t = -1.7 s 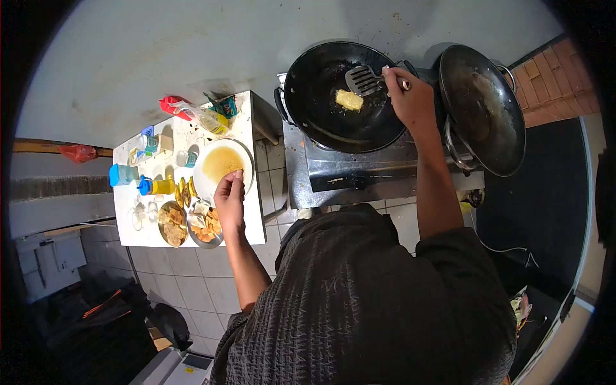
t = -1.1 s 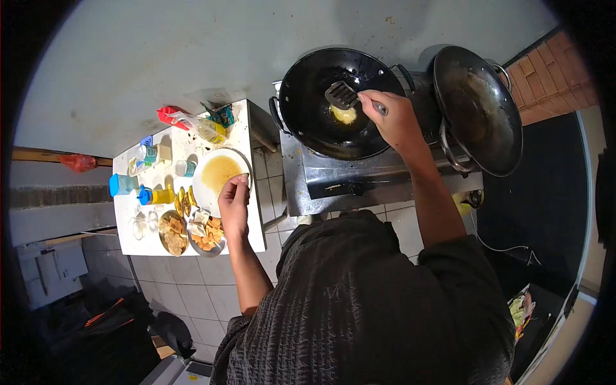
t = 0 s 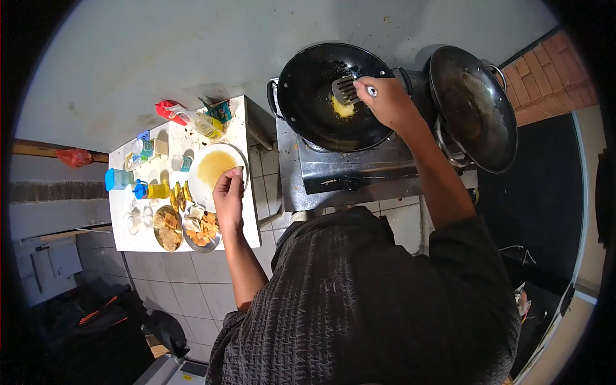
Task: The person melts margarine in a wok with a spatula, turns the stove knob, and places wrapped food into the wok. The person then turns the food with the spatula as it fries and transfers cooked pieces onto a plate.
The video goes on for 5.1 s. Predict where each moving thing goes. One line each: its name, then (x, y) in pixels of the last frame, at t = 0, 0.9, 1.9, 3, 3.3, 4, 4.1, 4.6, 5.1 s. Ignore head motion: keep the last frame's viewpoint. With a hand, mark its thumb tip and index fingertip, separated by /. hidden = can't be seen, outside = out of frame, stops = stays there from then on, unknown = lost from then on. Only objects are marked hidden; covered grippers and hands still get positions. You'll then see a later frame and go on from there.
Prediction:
slotted metal spatula: (350, 90) (351, 96) (339, 93) (368, 88) (371, 94) (350, 83) (349, 75) (343, 72) (353, 76)
golden wrapped food piece: (343, 108) (347, 108) (345, 108) (343, 102) (339, 102) (319, 87) (318, 88) (333, 96) (333, 96)
left hand: (238, 169)/(243, 171) (272, 91)/(265, 94) (272, 92)/(263, 96) (272, 96)/(264, 102) (271, 100)/(261, 111) (248, 124)/(249, 130) (243, 124)/(244, 129) (249, 126)/(250, 131) (261, 123)/(262, 128)
right hand: (356, 88)/(358, 87) (365, 105)/(361, 99) (343, 85)/(344, 85) (368, 67)/(378, 79) (389, 63)/(389, 74) (379, 48)/(378, 66) (376, 43)/(376, 60) (366, 60)/(366, 70) (369, 68)/(370, 74)

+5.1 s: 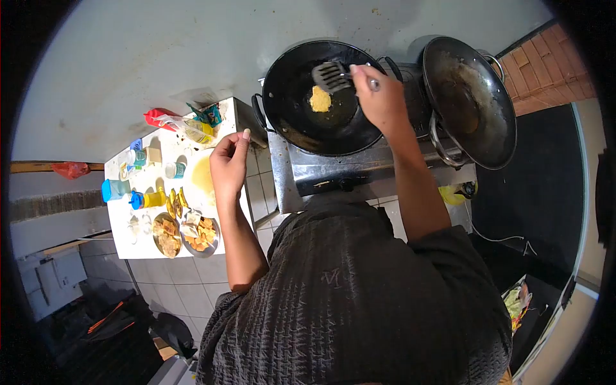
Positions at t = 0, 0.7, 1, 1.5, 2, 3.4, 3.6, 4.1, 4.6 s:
slotted metal spatula: (339, 77) (354, 80) (348, 86) (348, 98) (346, 98) (317, 87) (334, 91) (354, 93) (359, 92)
golden wrapped food piece: (321, 99) (321, 99) (321, 99) (330, 107) (331, 107) (318, 109) stops
right hand: (354, 68)/(357, 74) (375, 62)/(376, 69) (353, 75)/(360, 78) (363, 98)/(366, 98) (361, 105)/(362, 103) (334, 89)/(336, 83) (352, 90)/(353, 89) (366, 83)/(370, 89) (362, 55)/(373, 69)

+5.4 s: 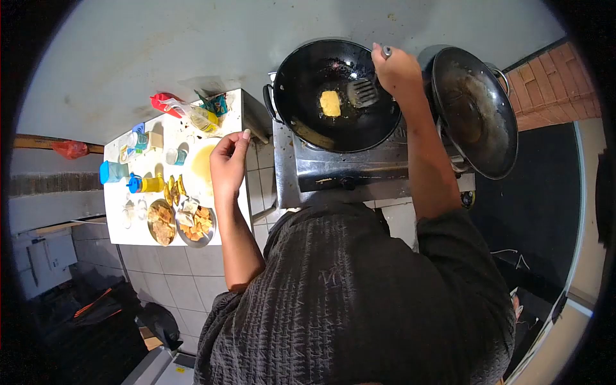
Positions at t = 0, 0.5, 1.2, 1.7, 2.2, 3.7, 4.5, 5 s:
slotted metal spatula: (366, 89) (370, 95) (368, 80) (363, 78) (362, 84) (364, 91) (353, 89) (354, 83)

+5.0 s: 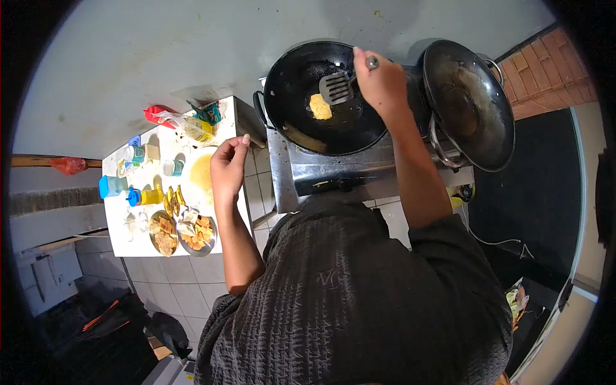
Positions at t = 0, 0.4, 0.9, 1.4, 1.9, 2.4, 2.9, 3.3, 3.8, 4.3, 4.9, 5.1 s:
slotted metal spatula: (343, 85) (358, 90) (358, 87) (344, 97) (334, 102) (328, 106) (332, 112) (321, 107) (316, 109) (307, 107) (269, 147) (269, 155)
golden wrapped food piece: (320, 107) (321, 106) (321, 106) (321, 107) (312, 109) (308, 109) (307, 118) (308, 115) (329, 109) stops
left hand: (247, 140)/(248, 141) (244, 140)/(246, 142) (244, 139)/(246, 142) (240, 141)/(242, 144) (242, 145)/(244, 147) (253, 153)/(254, 156) (249, 159)/(252, 163) (239, 154)/(242, 158) (237, 188)/(241, 193) (194, 236)/(190, 231) (182, 234)/(187, 224) (182, 236)/(187, 227)
right hand: (357, 51)/(364, 65) (364, 51)/(373, 63) (365, 47)/(373, 61) (355, 59)/(365, 74) (350, 81)/(358, 95) (343, 106)/(349, 112) (360, 97)/(358, 105) (345, 111)/(345, 114) (347, 116)/(346, 114) (334, 124)/(332, 118) (291, 173)/(298, 162) (291, 184)/(300, 172)

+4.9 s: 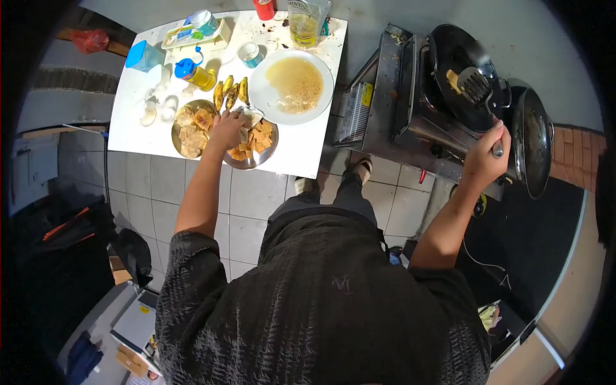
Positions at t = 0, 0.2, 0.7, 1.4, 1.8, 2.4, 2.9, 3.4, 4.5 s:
slotted metal spatula: (480, 93) (484, 99) (494, 107) (528, 108) (535, 114) (510, 94) (497, 63) (508, 77) (495, 110)
golden wrapped food piece: (454, 82) (454, 82) (454, 82) (454, 82) (454, 82) (454, 82) (454, 82) (454, 82) (462, 92)
white wrapped food piece: (247, 119) (247, 119) (242, 109) (464, 62) (458, 58) (495, 76) (477, 74) (471, 78) (471, 78)
left hand: (234, 133)/(246, 122) (232, 135)/(243, 127) (237, 114)/(235, 106) (453, 58)/(450, 46) (455, 51)/(448, 38) (442, 45)/(431, 44) (428, 60)/(418, 61) (430, 73)/(421, 74) (410, 75)/(403, 78)
right hand: (498, 125)/(495, 119) (503, 132)/(499, 127) (511, 138)/(506, 134) (534, 140)/(533, 135) (536, 143)/(538, 138) (514, 104)/(513, 102) (508, 73)/(505, 71) (516, 82)/(513, 81) (519, 104)/(513, 113)

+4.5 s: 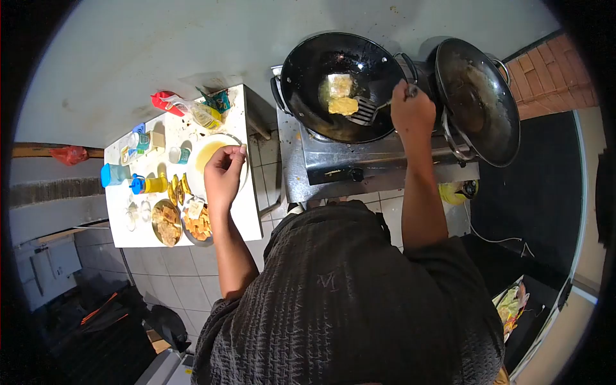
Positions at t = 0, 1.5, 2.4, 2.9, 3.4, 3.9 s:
slotted metal spatula: (371, 109) (342, 113) (369, 90) (369, 95) (372, 91) (356, 94)
golden wrapped food piece: (343, 106) (333, 120) (342, 104) stops
right hand: (398, 81)/(402, 95) (378, 156)/(374, 148) (392, 102)/(393, 97) (410, 98)/(400, 101) (408, 106)/(400, 104) (394, 115)/(390, 108)

